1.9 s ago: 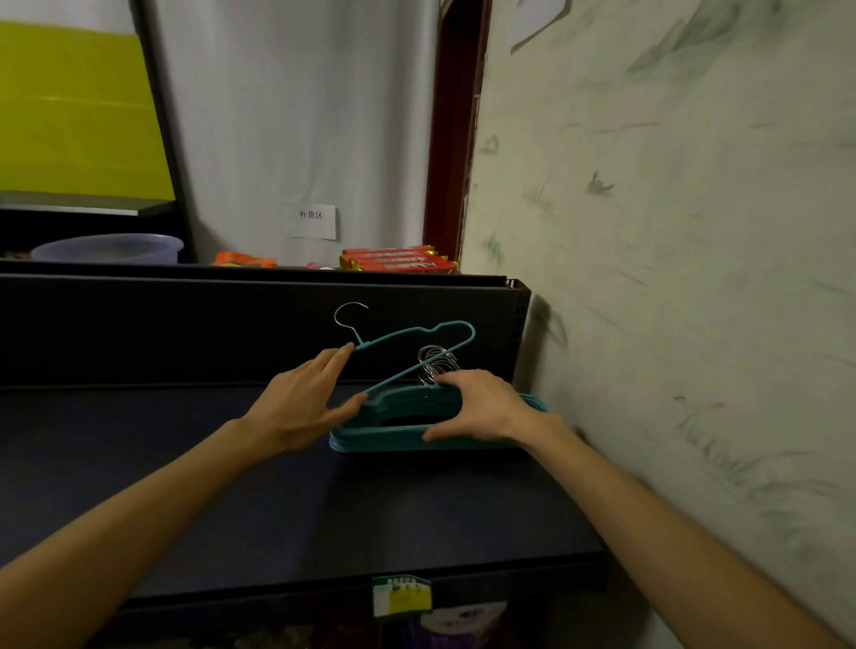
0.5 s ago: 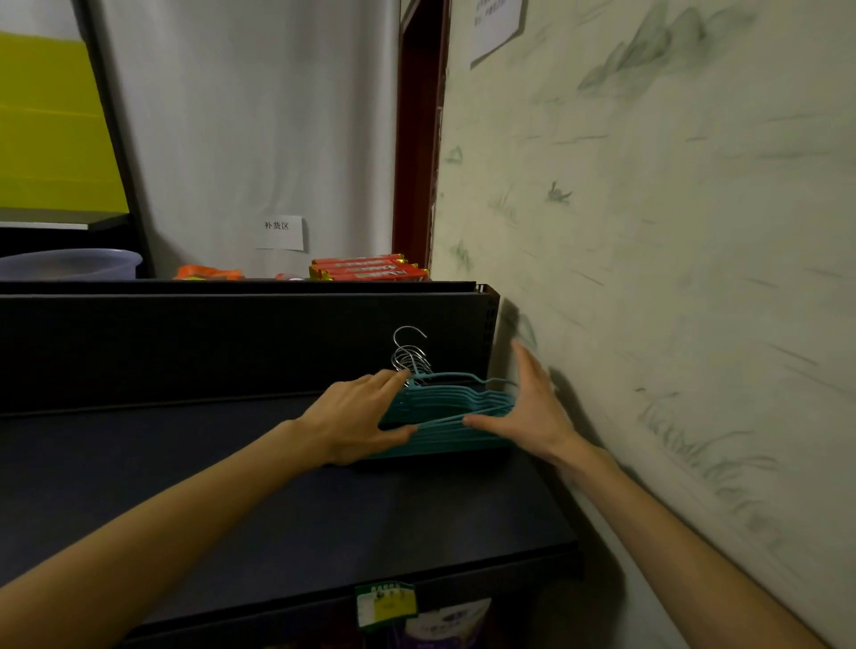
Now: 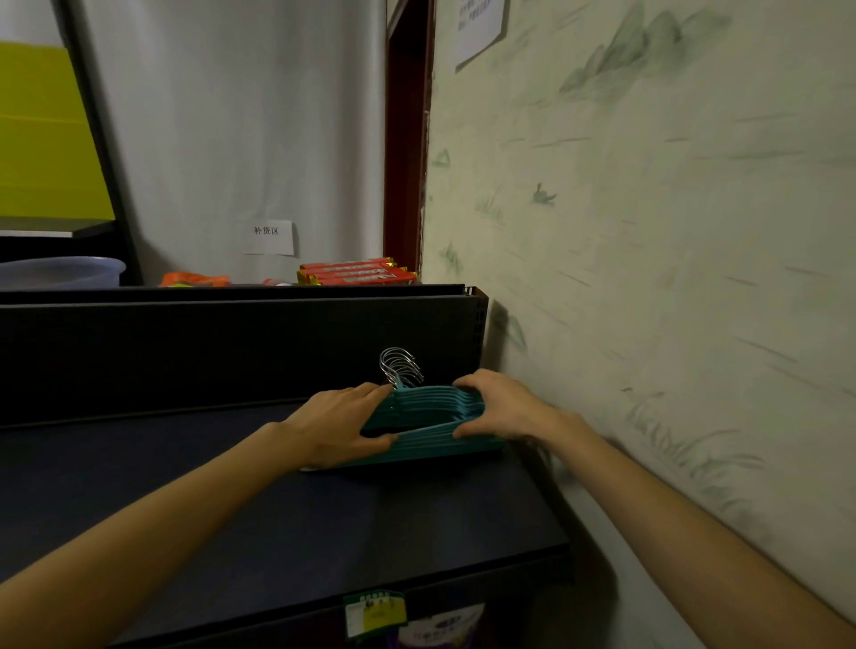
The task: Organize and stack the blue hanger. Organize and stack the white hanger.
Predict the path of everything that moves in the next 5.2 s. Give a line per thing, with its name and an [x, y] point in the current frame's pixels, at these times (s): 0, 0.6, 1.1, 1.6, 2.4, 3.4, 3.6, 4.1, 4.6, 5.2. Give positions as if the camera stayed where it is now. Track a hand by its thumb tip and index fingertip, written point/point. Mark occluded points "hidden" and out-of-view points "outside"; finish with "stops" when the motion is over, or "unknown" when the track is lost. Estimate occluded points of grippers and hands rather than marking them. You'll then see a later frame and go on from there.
left hand: [399, 434]/[395, 373] [359, 471]/[347, 420] [353, 471]/[342, 419] [330, 472]/[330, 432] [328, 472]/[334, 427] [10, 535]/[14, 454] outside outside outside outside
right hand: [452, 432]/[455, 378] [465, 454]/[460, 408] [472, 452]/[463, 409] [480, 450]/[470, 408] [479, 461]/[468, 424] [115, 468]/[192, 393] outside outside outside outside

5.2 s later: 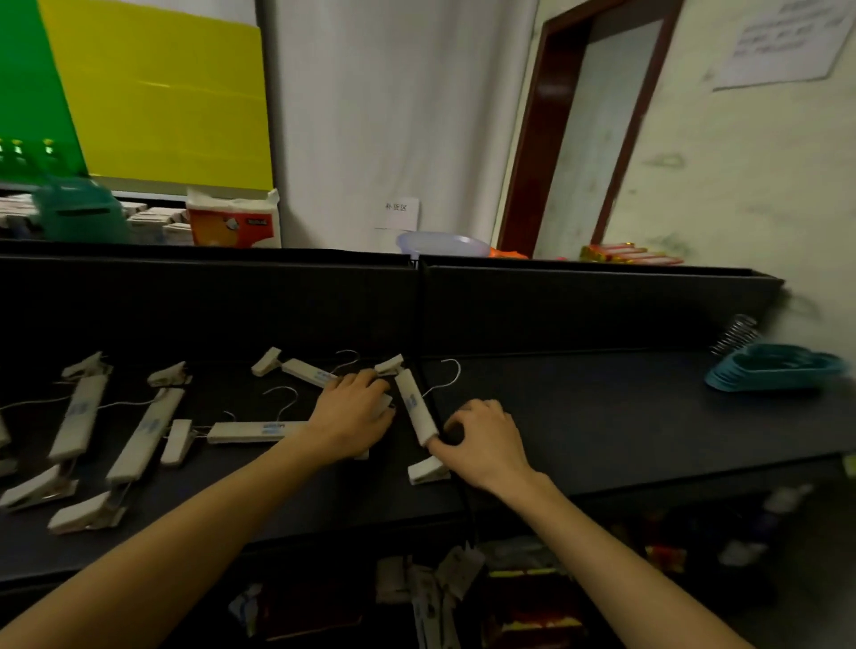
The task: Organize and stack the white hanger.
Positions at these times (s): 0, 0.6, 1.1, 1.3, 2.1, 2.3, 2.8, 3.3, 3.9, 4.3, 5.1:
white clip hanger: [416, 407] [494, 389] [546, 362] stops
white clip hanger: [312, 375] [312, 375] [312, 375] [312, 375] [312, 375] [312, 375] [329, 381] [391, 366] [561, 383] [553, 376] [554, 373]
left hand: [396, 408]/[390, 382] [470, 378]/[465, 344] [503, 357]/[504, 349] [497, 357]/[498, 348] [493, 345]/[483, 331] [464, 350]/[438, 329] [322, 367]/[294, 352] [332, 362]/[331, 337] [501, 375]/[500, 370] [498, 370]/[494, 369] [470, 374]/[446, 348]
right hand: [429, 437]/[444, 431] [547, 393]/[547, 396] [595, 363]/[589, 352] [602, 364]/[592, 351] [579, 340]/[579, 319] [520, 352]/[517, 324] [379, 398]/[384, 395] [457, 377]/[451, 369] [622, 385]/[614, 379] [610, 375]/[603, 365] [546, 366]/[546, 340]

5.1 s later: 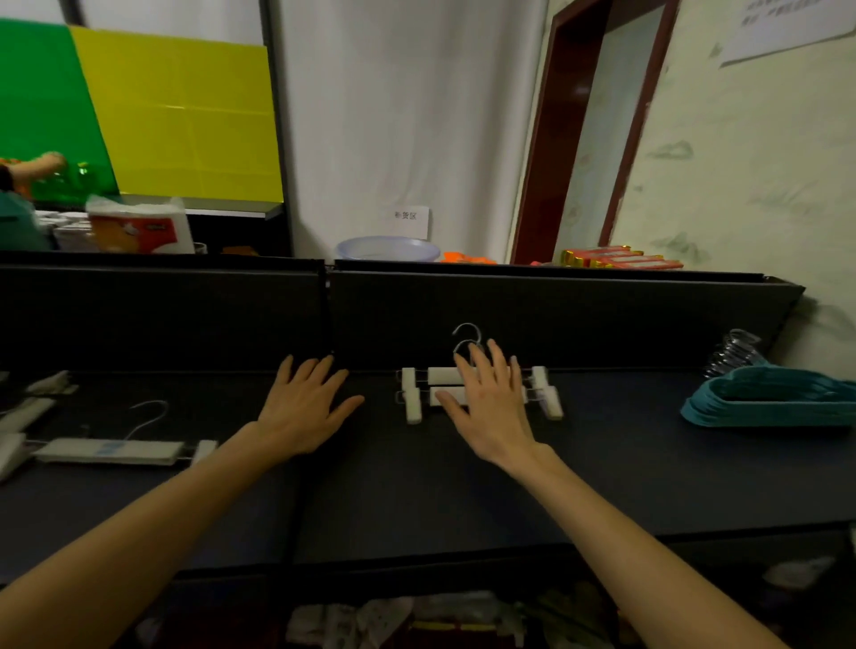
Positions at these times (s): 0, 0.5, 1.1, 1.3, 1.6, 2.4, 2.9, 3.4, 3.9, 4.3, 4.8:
white clip hanger: [110, 451] [110, 451] [182, 431] [209, 425] [276, 421] [494, 444] [495, 437] [486, 421] stops
left hand: [357, 394]/[345, 364] [93, 421]/[84, 400] [128, 420]/[121, 424] [147, 413]/[144, 401] [205, 404]/[216, 394] [427, 432]/[425, 427] [426, 431]/[427, 421] [423, 420]/[424, 409] [401, 395]/[384, 370] [164, 432]/[145, 397] outside
right hand: [442, 388]/[457, 357] [154, 461]/[195, 424] [229, 444]/[247, 416] [255, 442]/[270, 414] [323, 446]/[334, 418] [589, 437]/[580, 427] [578, 434]/[566, 420] [565, 417]/[556, 403] [525, 404]/[530, 371] [290, 425]/[300, 381] outside

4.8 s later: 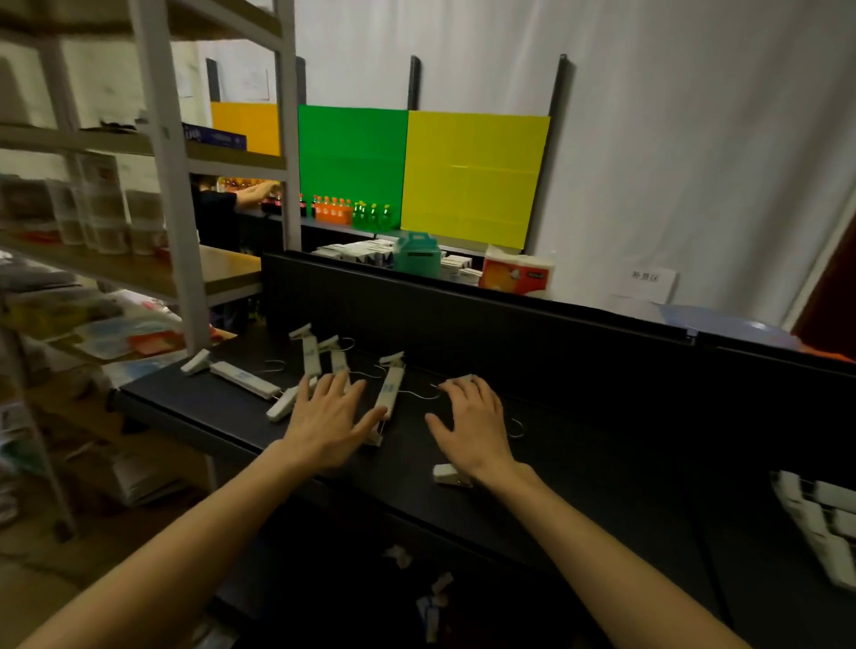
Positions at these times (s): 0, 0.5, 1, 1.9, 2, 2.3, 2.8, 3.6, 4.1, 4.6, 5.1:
white clip hanger: [455, 468] [455, 468] [458, 434] [549, 445] [621, 483] [830, 587] outside outside hidden hidden hidden
white clip hanger: [389, 389] [389, 389] [395, 403] [504, 433] [557, 465] [691, 554] [735, 527] outside stops
left hand: [381, 403]/[361, 373] [392, 369]/[389, 354] [405, 358]/[403, 360] [493, 380]/[502, 366] [531, 399]/[540, 384] [649, 454]/[658, 434] [714, 457]/[719, 448] outside outside outside [854, 560]/[817, 527]
right hand: [427, 413]/[441, 380] [407, 373]/[413, 359] [428, 373]/[433, 362] [577, 496]/[598, 496] [640, 531]/[665, 536] outside outside outside outside outside outside

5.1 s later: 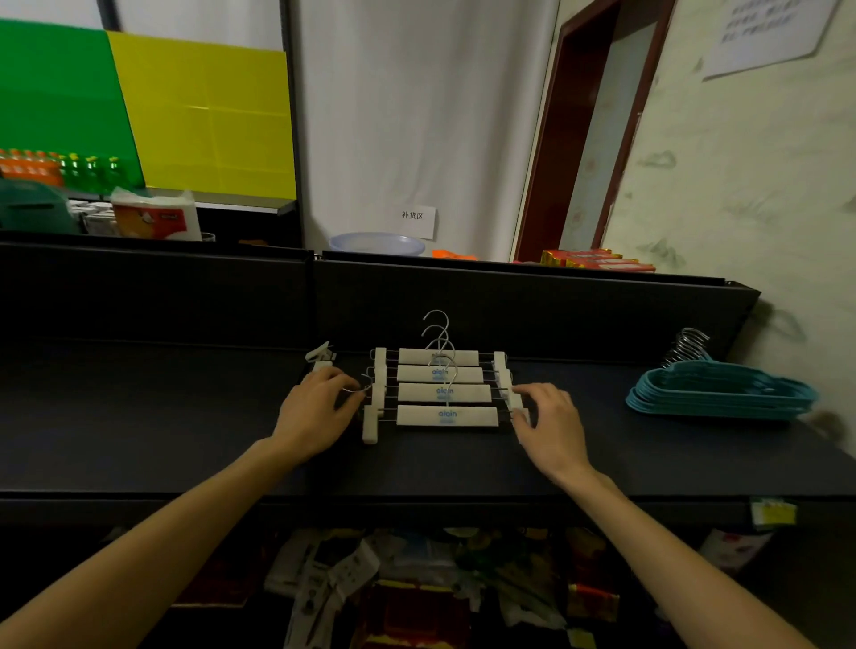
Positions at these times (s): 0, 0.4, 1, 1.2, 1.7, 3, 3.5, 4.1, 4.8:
white clip hanger: [320, 364] [299, 373] [378, 379] [410, 378] [448, 385] [454, 443] [436, 440] stops
left hand: [361, 395]/[356, 380] [309, 400]/[294, 375] [421, 374]/[381, 371] [452, 373]/[414, 367] [385, 362]/[373, 370] [369, 429]/[364, 425] [275, 441]/[265, 402] outside outside
right hand: [509, 411]/[509, 387] [416, 426]/[410, 396] [425, 425]/[428, 411] [462, 416]/[459, 408] [530, 418]/[519, 421] [534, 441]/[535, 428] [411, 420]/[433, 379] [20, 442]/[62, 386] outside

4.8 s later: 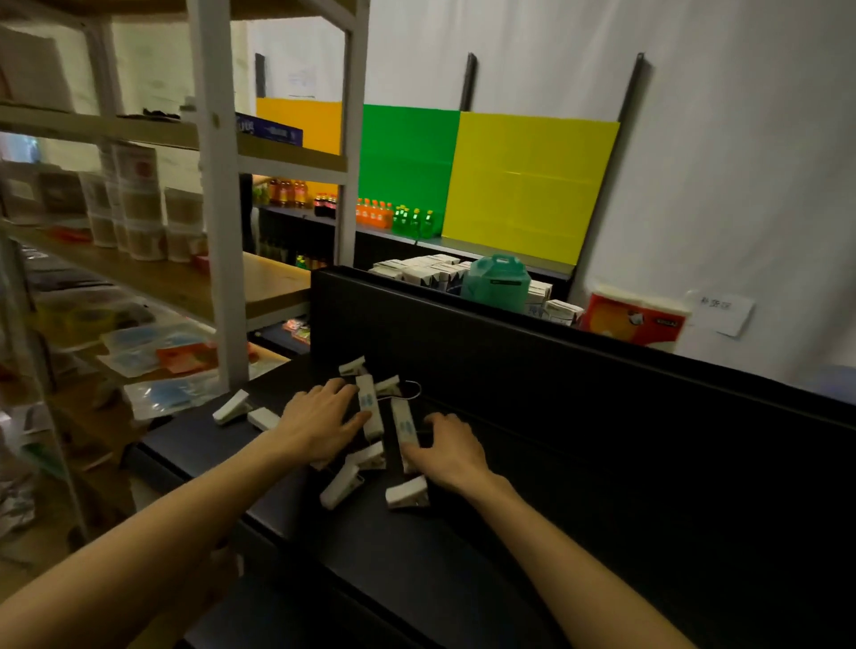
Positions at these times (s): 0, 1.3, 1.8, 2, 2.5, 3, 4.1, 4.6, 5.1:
white clip hanger: [404, 431] [560, 479] outside outside outside outside outside outside outside
white clip hanger: [369, 405] [495, 448] outside outside outside stops
left hand: [371, 408]/[360, 381] [510, 422]/[515, 433] outside outside outside outside outside outside outside
right hand: [401, 446]/[419, 425] [576, 549]/[601, 539] outside unknown

